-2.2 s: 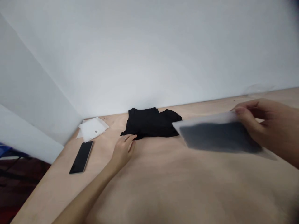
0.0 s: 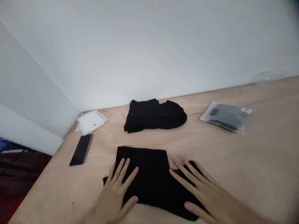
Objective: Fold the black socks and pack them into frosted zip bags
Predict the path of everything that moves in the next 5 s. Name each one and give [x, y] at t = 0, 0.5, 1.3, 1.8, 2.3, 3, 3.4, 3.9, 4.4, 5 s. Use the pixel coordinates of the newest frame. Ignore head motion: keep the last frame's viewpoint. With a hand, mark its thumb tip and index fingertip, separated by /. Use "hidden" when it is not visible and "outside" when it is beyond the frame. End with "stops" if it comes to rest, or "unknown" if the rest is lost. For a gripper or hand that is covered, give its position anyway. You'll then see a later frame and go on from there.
black sock: [156, 180] [159, 183] [164, 187] [167, 190] [192, 171] [156, 185] [153, 185] [165, 188] [177, 174] [189, 159]
frosted zip bag: [92, 122] [92, 122] [92, 122] [92, 122] [92, 122] [92, 122] [92, 122] [90, 122] [98, 126] [117, 166]
left hand: [133, 193]/[138, 170] [123, 153]/[130, 143] [139, 198]/[148, 174] [141, 204]/[151, 181] [143, 206]/[152, 192] [140, 197]/[145, 179] [132, 187]/[135, 171] [109, 123]/[106, 119] [102, 133]/[103, 135] [130, 172]/[126, 172]
right hand: [185, 203]/[172, 174] [163, 153]/[157, 150] outside/[151, 187] [201, 184]/[194, 165] unknown

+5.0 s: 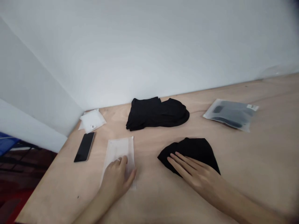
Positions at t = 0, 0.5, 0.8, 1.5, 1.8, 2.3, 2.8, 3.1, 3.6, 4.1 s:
black sock: [191, 156] [172, 157] [172, 166] [162, 173] [158, 182] [159, 183] [157, 185] [157, 182] [138, 166] [138, 164]
frosted zip bag: [119, 162] [124, 165] [130, 169] [133, 177] [132, 178] [131, 177] [137, 175] [138, 175] [138, 173] [138, 172]
left hand: [132, 168]/[128, 168] [135, 167]/[134, 175] [142, 170]/[142, 180] [146, 177]/[148, 182] [144, 180]/[150, 185] [142, 182]/[148, 184] [145, 185]/[157, 184] [145, 180]/[152, 182] [149, 182]/[157, 182] [147, 179]/[156, 179]
right hand: [185, 169]/[169, 160] [164, 167]/[151, 156] [156, 182]/[146, 170] [169, 181]/[154, 168] [158, 194]/[151, 184] [167, 193]/[151, 175] [155, 185]/[149, 180] [167, 208]/[155, 189] [152, 221]/[141, 188] outside/[148, 185]

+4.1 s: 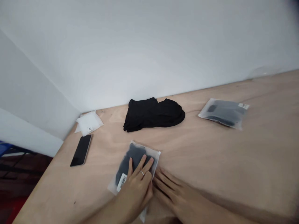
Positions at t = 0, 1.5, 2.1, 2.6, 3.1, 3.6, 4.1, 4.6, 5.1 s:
frosted zip bag: [135, 174] [137, 180] [132, 161] [155, 159] [244, 105] [225, 111] stops
black sock: [153, 114] [153, 114] [153, 114] [153, 114] [153, 114] [152, 114] [154, 118] [158, 183] [158, 182]
left hand: [145, 181]/[154, 181] [148, 145]/[146, 153] [128, 130]/[127, 137] [136, 135]/[135, 141] [126, 136]/[128, 134] [130, 127]/[132, 126] [117, 132]/[122, 132] [106, 194]/[110, 189] [121, 181]/[115, 162]
right hand: outside/[146, 186] [147, 145]/[154, 143] [153, 188]/[156, 176] [168, 159]/[166, 160] [232, 76]/[236, 83] [170, 118]/[170, 115] [191, 121]/[183, 120] unknown

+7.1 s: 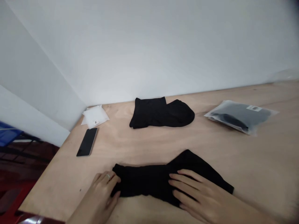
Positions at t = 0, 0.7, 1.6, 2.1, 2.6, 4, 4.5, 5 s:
black sock: [166, 180] [167, 182] [197, 162] [157, 173] [157, 173] [167, 151] [181, 161] [198, 173]
frosted zip bag: [96, 116] [96, 116] [96, 116] [96, 116] [96, 116] hidden [118, 147] [146, 162]
left hand: [113, 187]/[122, 185] [146, 210]/[152, 180] [153, 212]/[158, 185] [145, 194]/[147, 168] [144, 192]/[155, 174] unknown
right hand: [183, 196]/[171, 193] [189, 180]/[179, 156] [226, 140]/[227, 142] [165, 182]/[153, 172] [173, 198]/[158, 169] [178, 170]/[162, 166] unknown

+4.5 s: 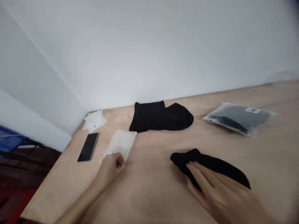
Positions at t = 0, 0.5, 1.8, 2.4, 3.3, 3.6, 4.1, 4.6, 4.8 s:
black sock: [178, 166] [195, 178] [168, 172] [165, 173] [163, 171] [145, 164] [148, 161] [146, 161] hidden
frosted zip bag: [118, 151] [144, 167] [145, 170] [143, 171] [147, 170] [148, 169] [148, 168] [146, 167] [146, 167]
left hand: [121, 165]/[124, 168] [150, 182]/[150, 187] [153, 184]/[165, 181] [157, 178]/[160, 176] [156, 176]/[164, 176] [156, 179]/[167, 174] [159, 175]/[162, 154] stops

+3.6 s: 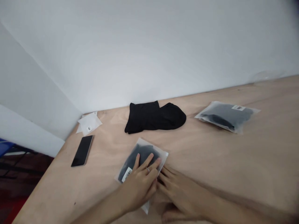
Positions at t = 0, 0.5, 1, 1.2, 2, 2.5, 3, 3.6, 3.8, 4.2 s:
frosted zip bag: [142, 172] [143, 172] [141, 171] [141, 170] [160, 193] [148, 170] [163, 141] [245, 93] [227, 114] [220, 113]
left hand: [152, 180]/[163, 174] [155, 175]/[157, 155] [155, 177]/[158, 154] [156, 177]/[158, 154] [154, 146]/[150, 153] [136, 134]/[132, 141] [136, 136]/[136, 144] [137, 132]/[140, 125] [137, 133]/[138, 126] [134, 130]/[136, 129]
right hand: [162, 223]/[148, 180] [166, 215]/[152, 176] [163, 179]/[156, 172] [166, 152]/[164, 153] [152, 149]/[158, 146] [174, 174]/[183, 172] [181, 155]/[176, 158] [245, 98]/[234, 100] [228, 113]/[230, 116] [215, 112]/[220, 105]

